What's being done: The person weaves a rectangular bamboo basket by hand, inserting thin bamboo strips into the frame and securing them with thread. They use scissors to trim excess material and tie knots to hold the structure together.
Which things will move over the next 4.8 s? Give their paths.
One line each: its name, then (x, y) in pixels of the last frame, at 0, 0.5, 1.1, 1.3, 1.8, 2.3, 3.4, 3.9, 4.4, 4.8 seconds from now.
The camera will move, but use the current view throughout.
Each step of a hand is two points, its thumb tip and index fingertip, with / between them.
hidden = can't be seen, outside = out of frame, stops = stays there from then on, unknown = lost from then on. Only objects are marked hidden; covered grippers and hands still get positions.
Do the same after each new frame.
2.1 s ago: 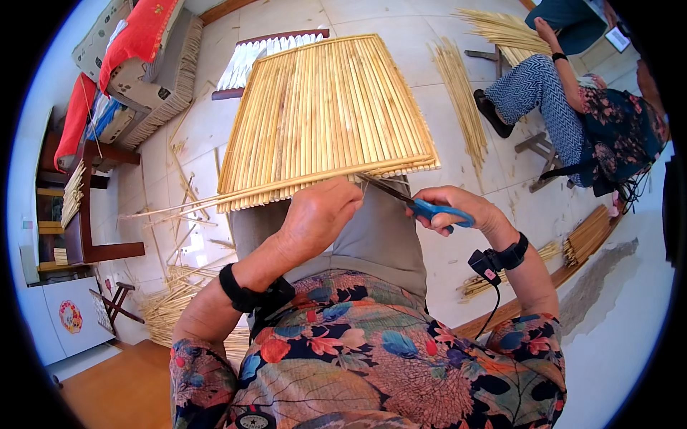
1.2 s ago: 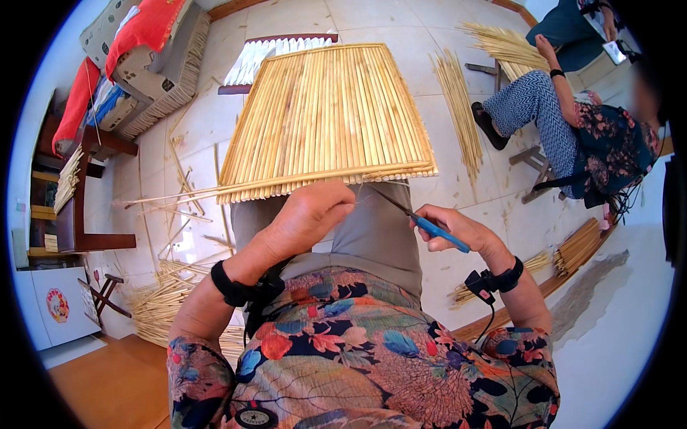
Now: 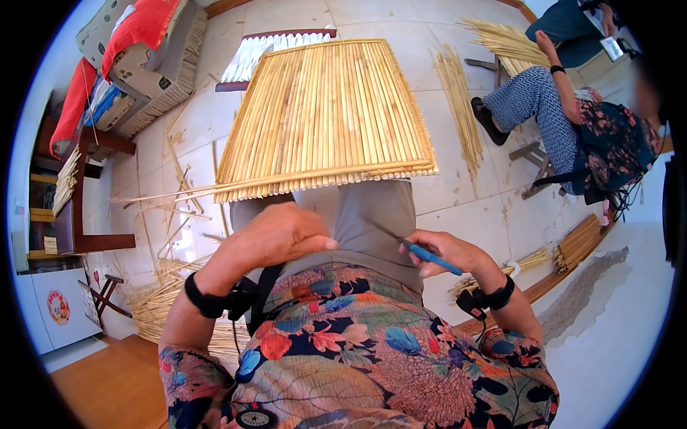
woven bamboo panel: (324, 113) (331, 108) (334, 106) (336, 106) (320, 111) (321, 111) (323, 128) (315, 113) (285, 116) (283, 116)
blue-handled scissors: (411, 247) (412, 236) (408, 233) (405, 230) (418, 226) (446, 229) hidden hidden hidden hidden
left hand: (324, 242)/(320, 232) (361, 176)/(357, 167) (360, 170)/(359, 166) (357, 171)/(355, 166) (359, 215)/(359, 206) (242, 202)/(230, 174) (234, 215)/(236, 193) (249, 210)/(245, 189) (225, 214)/(212, 190) (226, 211)/(218, 195)
right hand: (414, 276)/(403, 252) (423, 254)/(400, 249) (421, 247)/(395, 247) (420, 245)/(392, 247) (414, 251)/(403, 234) (438, 241)/(448, 235) (426, 225)/(427, 220) (387, 194)/(378, 169) stops

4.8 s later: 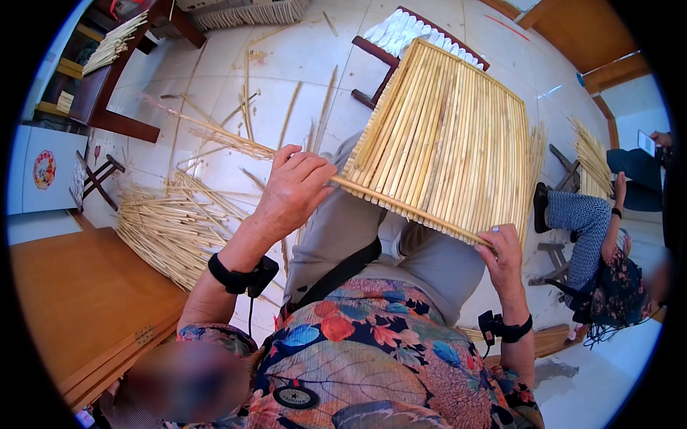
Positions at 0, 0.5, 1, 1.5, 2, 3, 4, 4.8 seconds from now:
left hand: (327, 188)/(334, 170) (335, 187)/(342, 172) (334, 184)/(340, 175) (335, 184)/(340, 175) (337, 186)/(343, 171) (282, 273)/(277, 275) (282, 261)/(283, 262) (303, 260)/(302, 263)
right hand: (477, 249)/(483, 235) (477, 248)/(483, 235) (476, 248)/(482, 235) (475, 247)/(483, 235) (476, 246)/(484, 233) (488, 246)/(492, 222) (463, 253)/(458, 227) (472, 244)/(460, 222)

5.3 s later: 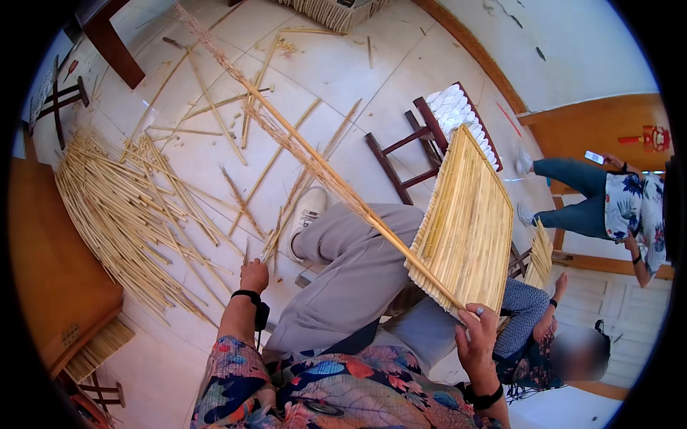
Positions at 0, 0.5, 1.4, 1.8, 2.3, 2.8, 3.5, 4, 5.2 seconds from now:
woven bamboo panel: (469, 220) (467, 220) (470, 243) (470, 243) (470, 243) (470, 243) (470, 243) (470, 243) (467, 236)
long thin bamboo strip: hidden hidden (259, 279) (326, 320) (338, 327) (366, 358) (386, 364) (367, 335) (386, 293)
left hand: (261, 274)/(262, 272) (263, 270)/(262, 267) (246, 277)/(251, 264) (299, 290)/(301, 279) (315, 303)/(319, 302) (346, 334)/(362, 326) (366, 341)/(390, 331) (393, 338)/(404, 333) (402, 304)/(422, 300)
right hand: (460, 329)/(462, 314) (463, 323)/(466, 307) (412, 358)/(410, 354) (398, 390)/(399, 384) (402, 384)/(408, 379) (427, 389)/(444, 384) (454, 372)/(465, 369) (457, 334)/(455, 329) (474, 333)/(483, 328)

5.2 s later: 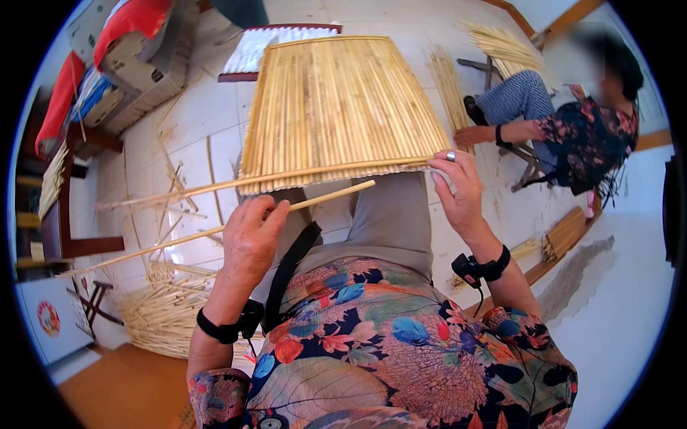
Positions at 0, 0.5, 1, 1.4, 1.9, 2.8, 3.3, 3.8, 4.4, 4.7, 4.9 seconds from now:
long thin bamboo strip: (231, 226) (255, 196) (261, 190) (261, 191) (263, 196) (272, 196) (279, 193) (265, 184) (244, 189) stops
left hand: (276, 219)/(285, 203) (297, 201)/(309, 182) (297, 196)/(308, 177) (298, 198)/(310, 182) (296, 199)/(308, 181) (304, 201)/(314, 181) (306, 199)/(317, 179) (318, 197)/(329, 177) (334, 189)/(341, 173) stops
right hand: (434, 177)/(433, 164) (421, 181)/(420, 164) (413, 178)/(411, 159) (437, 169)/(435, 149) (411, 179)/(409, 161) (413, 179)/(410, 168) (408, 176)/(407, 164) (408, 175)/(408, 162) stops

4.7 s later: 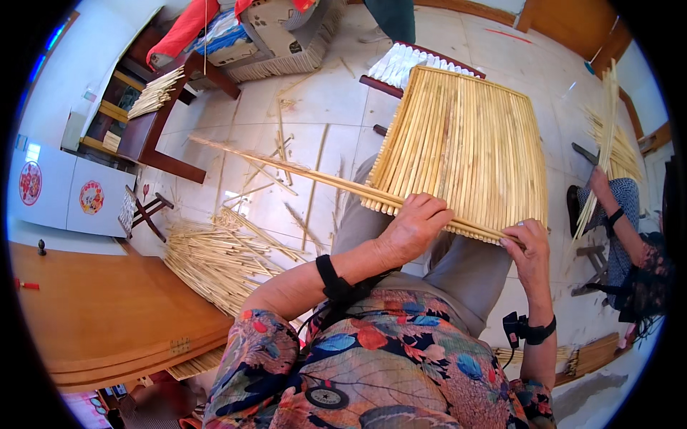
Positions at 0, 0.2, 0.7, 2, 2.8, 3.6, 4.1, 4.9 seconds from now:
woven bamboo panel: (464, 148) (465, 148) (467, 149) (483, 162) (481, 164) (486, 161) stops
long thin bamboo strip: (360, 191) (359, 192) (361, 191) (398, 205) (393, 203) (395, 202) (392, 205) (397, 207)
left hand: (439, 225)/(451, 215) (440, 225)/(452, 214) (440, 225)/(450, 216) (430, 219)/(440, 209) (434, 222)/(445, 216) (439, 223)/(449, 214) (440, 228)/(453, 215) (461, 232)/(476, 223)
right hand: (504, 244)/(509, 235) (504, 243)/(509, 234) (520, 240)/(525, 225) (507, 247)/(514, 232) (506, 244)/(504, 230) (491, 247)/(499, 232) stops

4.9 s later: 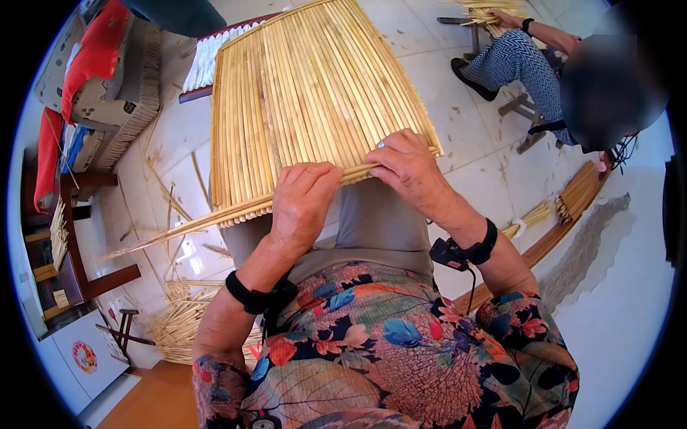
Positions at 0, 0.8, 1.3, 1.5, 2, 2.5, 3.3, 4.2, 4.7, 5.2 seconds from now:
woven bamboo panel: (308, 99) (321, 98) (321, 101) (321, 100) (317, 102) (306, 103) (289, 100) (276, 107) stops
long thin bamboo strip: (249, 210) (268, 201) (268, 202) (269, 202) (263, 204) (261, 207) (235, 201) (224, 211) (229, 214) (228, 218)
left hand: (331, 186)/(338, 169) (325, 184)/(333, 171) (327, 182)/(333, 170) (329, 182)/(335, 170) (330, 184)/(336, 172) (339, 188)/(345, 177) (353, 181)/(353, 170) (221, 223)/(213, 210) (237, 228)/(225, 210) (239, 227)/(227, 213)
right hand: (374, 175)/(370, 161) (438, 161)/(437, 147) (437, 163)/(440, 150) (424, 164)/(427, 150) (376, 178)/(372, 159) (382, 175)/(377, 160) (385, 164)/(379, 154) (391, 167)/(384, 156) stops

